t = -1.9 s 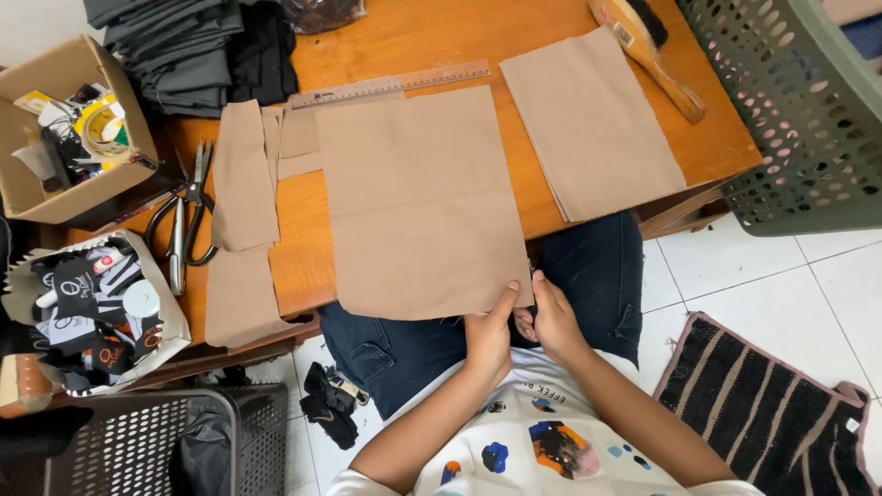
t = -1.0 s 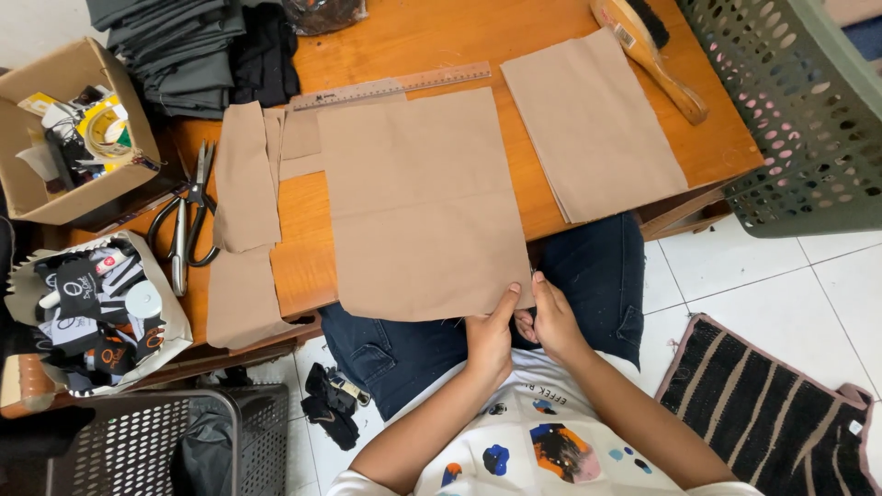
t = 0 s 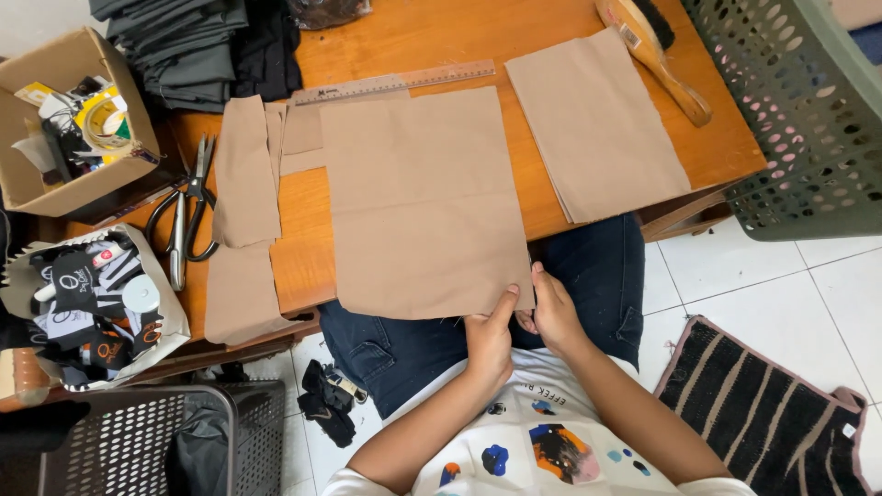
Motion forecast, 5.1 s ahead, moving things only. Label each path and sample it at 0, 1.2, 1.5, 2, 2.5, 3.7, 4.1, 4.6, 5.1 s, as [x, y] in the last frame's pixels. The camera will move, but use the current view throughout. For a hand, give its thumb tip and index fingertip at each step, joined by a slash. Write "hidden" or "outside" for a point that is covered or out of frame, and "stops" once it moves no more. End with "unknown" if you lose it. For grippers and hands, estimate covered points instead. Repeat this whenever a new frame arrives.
small black thread snips: hidden hidden hidden [526, 273] [523, 275] [549, 261] [545, 260] [530, 278] [527, 275]
left hand: [513, 281]/[502, 273] [512, 286]/[496, 272] [515, 287]/[499, 274] [507, 289]/[496, 277] [510, 293]/[490, 278] [512, 293]/[483, 273] [514, 293]/[483, 272] [522, 299]/[494, 279] [526, 298]/[501, 280]
right hand: [539, 263]/[519, 299] [536, 261]/[509, 292] [535, 261]/[508, 290] [532, 262]/[501, 287] [531, 262]/[502, 289] [525, 259]/[522, 260] [518, 257]/[520, 259] [537, 269]/[516, 298] [533, 265]/[508, 295]

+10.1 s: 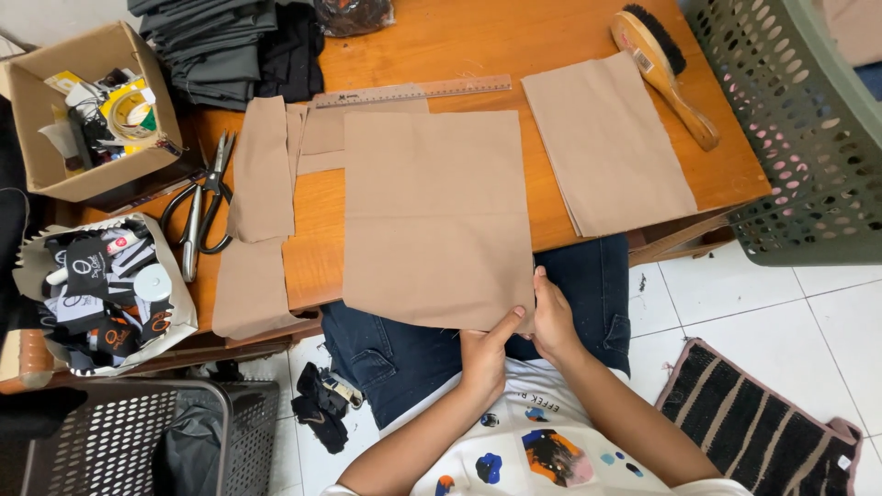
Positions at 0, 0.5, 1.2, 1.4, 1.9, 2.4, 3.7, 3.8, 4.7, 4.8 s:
left hand: [523, 305]/[496, 285] [522, 305]/[499, 286] [522, 306]/[498, 286] [522, 307]/[498, 287] [523, 304]/[496, 286] [527, 307]/[494, 283] [527, 307]/[497, 284] [527, 306]/[496, 282] [517, 319]/[501, 295] [519, 328]/[503, 301]
right hand: [544, 264]/[516, 295] [544, 260]/[517, 292] [544, 263]/[516, 294] [544, 261]/[513, 292] [542, 255]/[520, 285] [545, 255]/[510, 275] [543, 254]/[507, 273] [542, 255]/[506, 274] [533, 274]/[515, 270] [520, 275]/[519, 279]

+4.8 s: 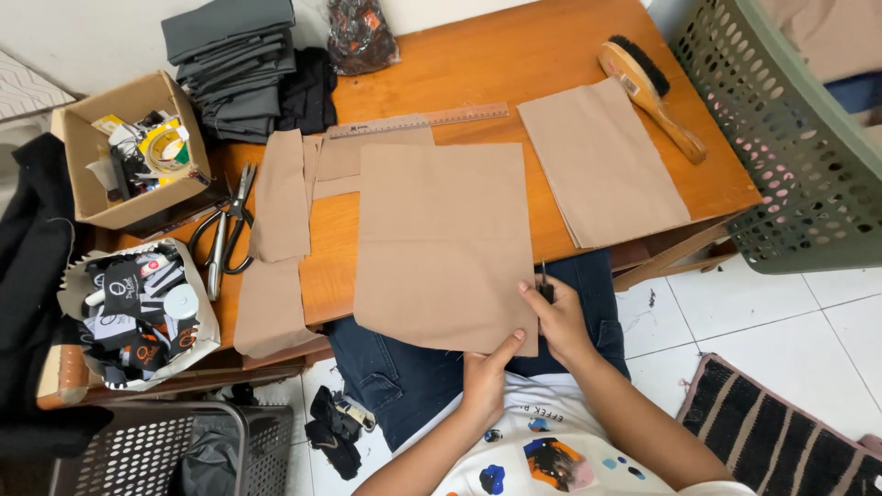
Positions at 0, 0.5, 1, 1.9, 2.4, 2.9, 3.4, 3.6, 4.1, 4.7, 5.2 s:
large tan fabric panel: [445, 247] [441, 259] [443, 259] [445, 262] [446, 263] stops
small black thread snips: [546, 288] [550, 287] [551, 288] [555, 277] [560, 275] [537, 301] [557, 277] [567, 280] [567, 281] [564, 286] [540, 309]
left hand: [522, 333]/[506, 309] [506, 348]/[499, 333] [504, 355]/[497, 343] [506, 361]/[498, 347] [502, 363]/[487, 341] [505, 363]/[485, 337] [507, 365]/[488, 338] [506, 364]/[495, 345] [509, 364]/[503, 352] [508, 365]/[496, 344] [510, 365]/[494, 339]
right hand: [521, 285]/[521, 289] [532, 278]/[536, 300] [525, 289]/[529, 294] [530, 273]/[532, 279] [535, 271]/[537, 276] [545, 282]/[530, 320] [534, 273]/[534, 274] [546, 273]/[541, 276] [543, 277]/[542, 280] [541, 284]/[540, 285] [553, 297]/[527, 331]

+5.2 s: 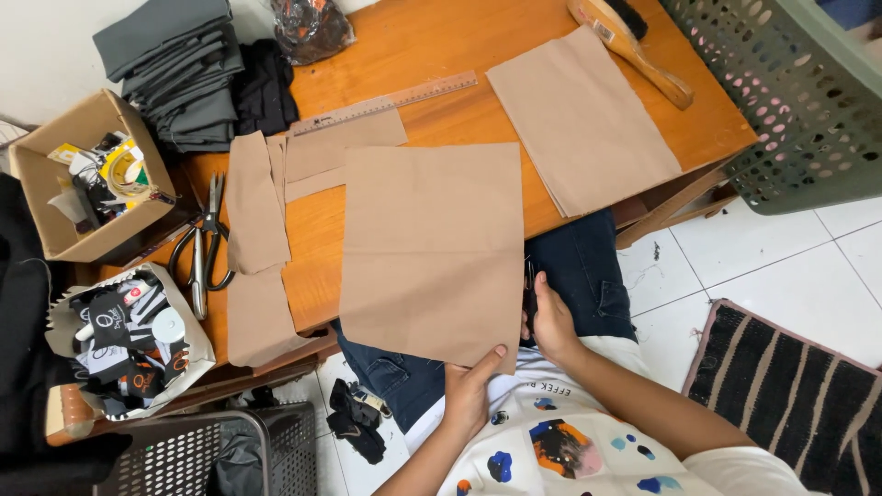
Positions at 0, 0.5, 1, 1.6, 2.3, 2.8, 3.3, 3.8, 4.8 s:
right hand: [542, 272]/[520, 310] [538, 268]/[506, 268] [537, 264]/[506, 266] [537, 262]/[504, 264] [536, 261]/[500, 264] [536, 260]/[500, 261] [536, 261]/[504, 266] [536, 261]/[498, 264] [537, 266]/[501, 272]

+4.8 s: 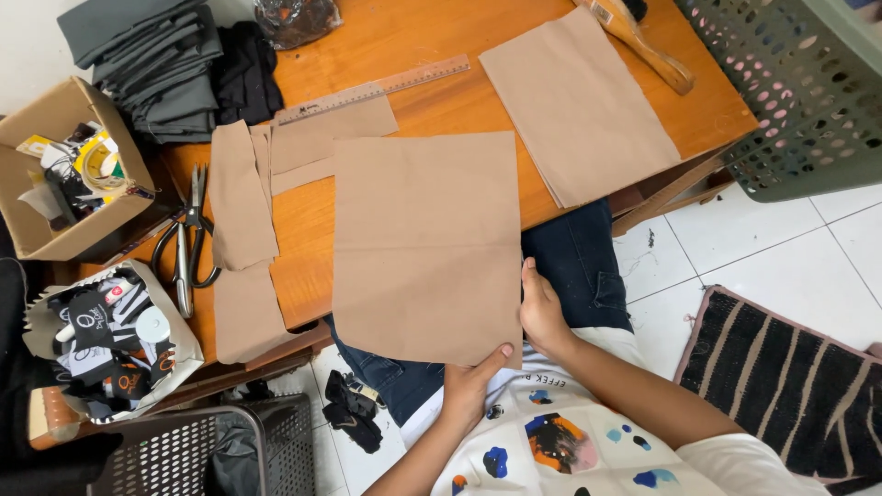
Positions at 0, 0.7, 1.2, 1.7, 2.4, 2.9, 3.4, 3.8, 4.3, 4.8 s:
large tan fabric panel: [427, 247] [429, 247] [445, 251] [441, 251] [444, 259] [432, 273] [346, 150] [381, 205] [402, 226] [403, 240]
small black thread snips: hidden [541, 262] [554, 284] [568, 253] [553, 276] [532, 243] [483, 110] [513, 213] [524, 321] [543, 333]
left hand: [508, 348]/[487, 319] [507, 346]/[483, 317] [512, 361]/[513, 360] [389, 320]/[391, 309] [375, 359]/[377, 336] [395, 358]/[370, 313] [353, 279]/[301, 246] [435, 285]/[421, 275] [470, 316]/[465, 295] [379, 307]/[365, 287]
right hand: [532, 259]/[496, 265] [516, 259]/[518, 266] [527, 282]/[529, 284] [543, 255]/[544, 255] [528, 280]/[526, 271] [508, 259]/[501, 221] [439, 123]/[444, 54] [474, 203]/[487, 208] [499, 302]/[516, 325] [515, 314]/[531, 340]

